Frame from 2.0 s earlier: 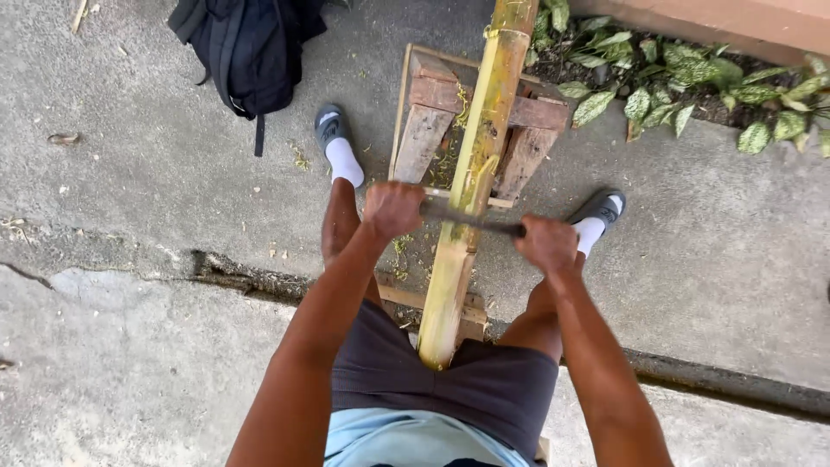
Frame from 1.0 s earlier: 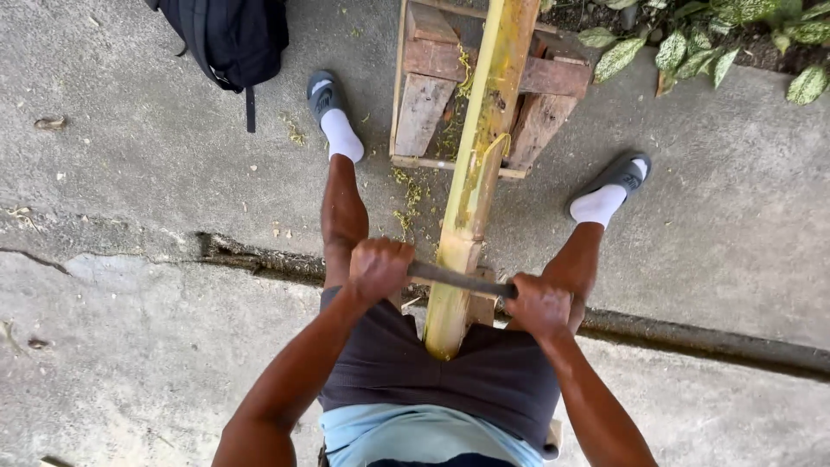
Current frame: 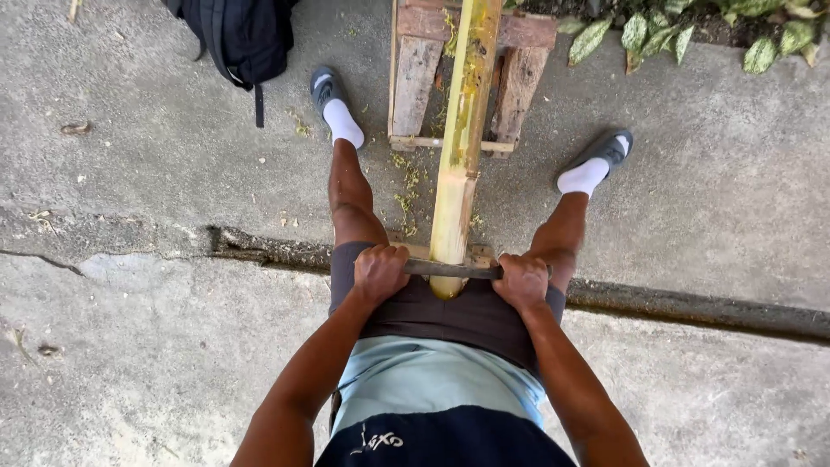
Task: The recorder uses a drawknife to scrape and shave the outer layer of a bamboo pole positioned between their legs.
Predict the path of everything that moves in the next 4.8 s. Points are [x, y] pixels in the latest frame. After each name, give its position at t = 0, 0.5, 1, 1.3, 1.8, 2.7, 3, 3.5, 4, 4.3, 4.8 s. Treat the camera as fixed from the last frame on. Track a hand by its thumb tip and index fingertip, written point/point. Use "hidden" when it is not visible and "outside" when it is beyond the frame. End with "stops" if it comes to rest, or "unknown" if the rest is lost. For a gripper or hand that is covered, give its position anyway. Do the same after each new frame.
long dark steel knife with black handle: [456, 270] [460, 216] [465, 205] [462, 188] [460, 255] [464, 233] [463, 181] [465, 230] [470, 207] [461, 265] [488, 149]
left hand: [403, 262]/[399, 259] [403, 202]/[397, 200] [421, 194]/[404, 194] [417, 173]/[394, 183] [405, 247]/[402, 241] [415, 219]/[407, 219] [411, 165]/[406, 163] [416, 217]/[405, 219] [420, 206]/[413, 192] [404, 262]/[399, 261] [458, 151]/[436, 146]
right hand: [497, 268]/[500, 266] [496, 218]/[503, 222] [512, 201]/[518, 209] [504, 180]/[511, 196] [495, 249]/[501, 254] [504, 232]/[506, 238] [503, 184]/[506, 188] [510, 230]/[513, 238] [513, 218]/[518, 212] [460, 280]/[470, 256] [479, 160]/[500, 171]

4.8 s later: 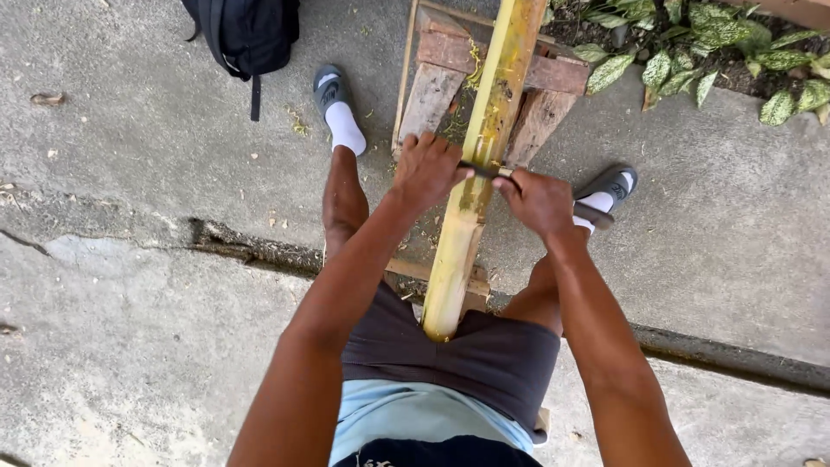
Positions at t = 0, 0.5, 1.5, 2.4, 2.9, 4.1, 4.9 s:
long dark steel knife with black handle: [506, 175] [493, 221] [499, 181] [503, 174] [485, 275] [499, 212] [488, 247]
left hand: [474, 176]/[451, 166] [461, 215]/[441, 202] [465, 182]/[444, 170] [471, 171]/[450, 158] [454, 269]/[434, 259] [548, 248]/[563, 212] [454, 241]/[439, 233]
right hand: [495, 185]/[515, 198] [479, 220]/[501, 233] [481, 189]/[507, 201] [487, 175]/[509, 189] [468, 274]/[490, 280] [491, 215]/[507, 223] [474, 247]/[496, 253]

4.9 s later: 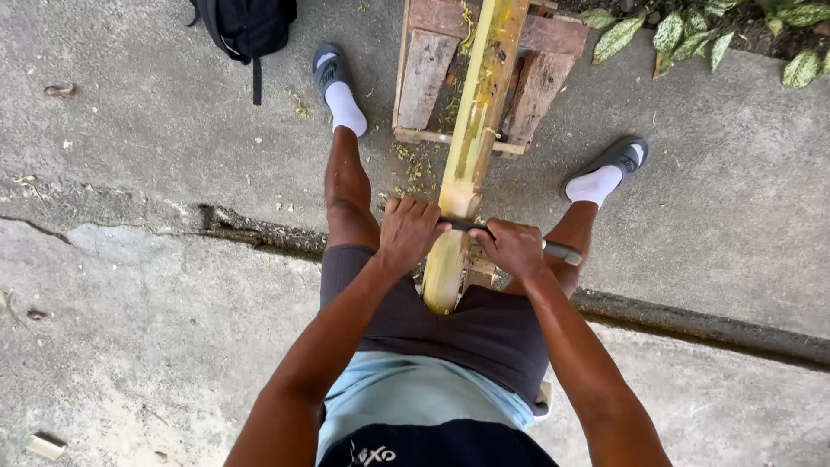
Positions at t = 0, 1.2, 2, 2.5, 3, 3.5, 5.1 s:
long dark steel knife with black handle: [485, 231] [476, 267] [483, 221] [482, 222] [496, 179] [491, 199] hidden
left hand: [450, 225]/[435, 218] [422, 248]/[412, 245] [421, 204]/[416, 195] [422, 200]/[416, 195] [428, 169]/[425, 165] [423, 186]/[418, 181] [462, 43]/[458, 31]
right hand: [471, 231]/[494, 237] [479, 271]/[490, 267] [483, 220]/[490, 225] [486, 216]/[497, 223] [489, 193]/[505, 203] [491, 204]/[506, 220] unknown

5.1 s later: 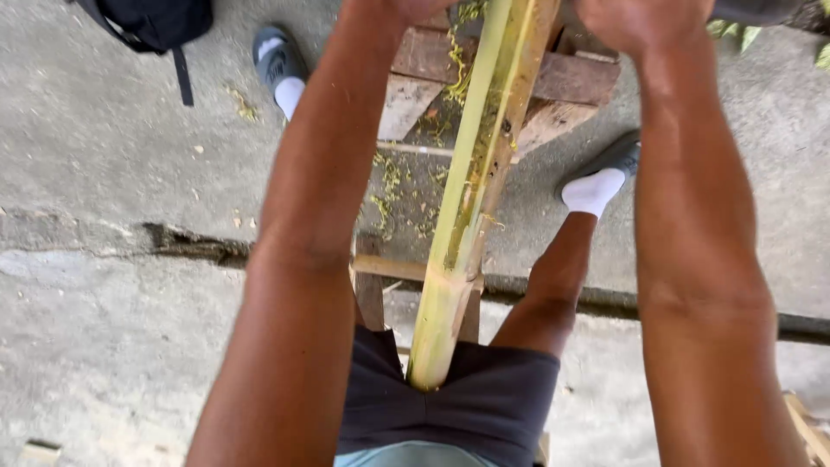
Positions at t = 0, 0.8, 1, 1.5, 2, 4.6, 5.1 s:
long dark steel knife with black handle: hidden [500, 243] [502, 243] [525, 152] outside outside outside
left hand: [458, 41]/[452, 22] [413, 238]/[406, 227] [409, 224]/[401, 224] [425, 140]/[417, 144] [444, 18]/[442, 4] outside unknown

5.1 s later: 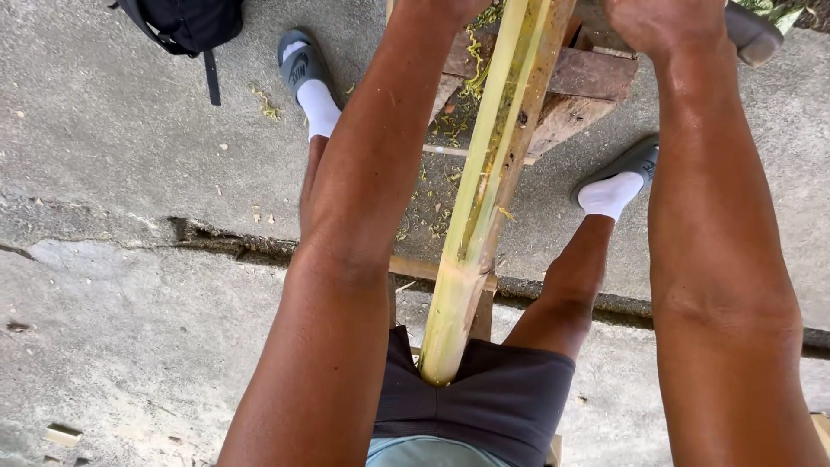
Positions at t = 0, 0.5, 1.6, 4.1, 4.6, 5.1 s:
long dark steel knife with black handle: [577, 49] [582, 59] [517, 280] [587, 66] [556, 140] [539, 223]

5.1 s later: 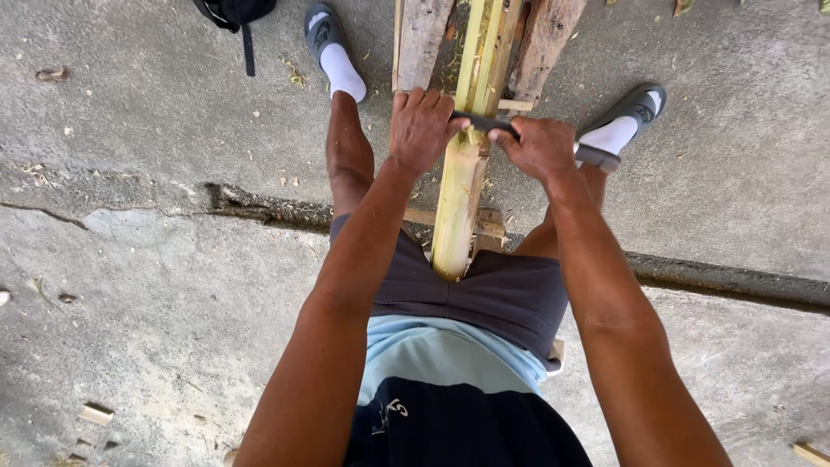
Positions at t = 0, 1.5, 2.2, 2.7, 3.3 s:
long dark steel knife with black handle: [508, 128] [494, 195] [496, 151] [482, 194] [477, 212]
left hand: [470, 122]/[446, 115] [427, 183]/[419, 177] [426, 146]/[416, 146] [427, 177]/[414, 175] [416, 195]/[409, 190]
right hand: [486, 135]/[513, 145] [515, 192]/[531, 204] [527, 173]/[532, 170] [514, 190]/[519, 203] [496, 215]/[508, 212]

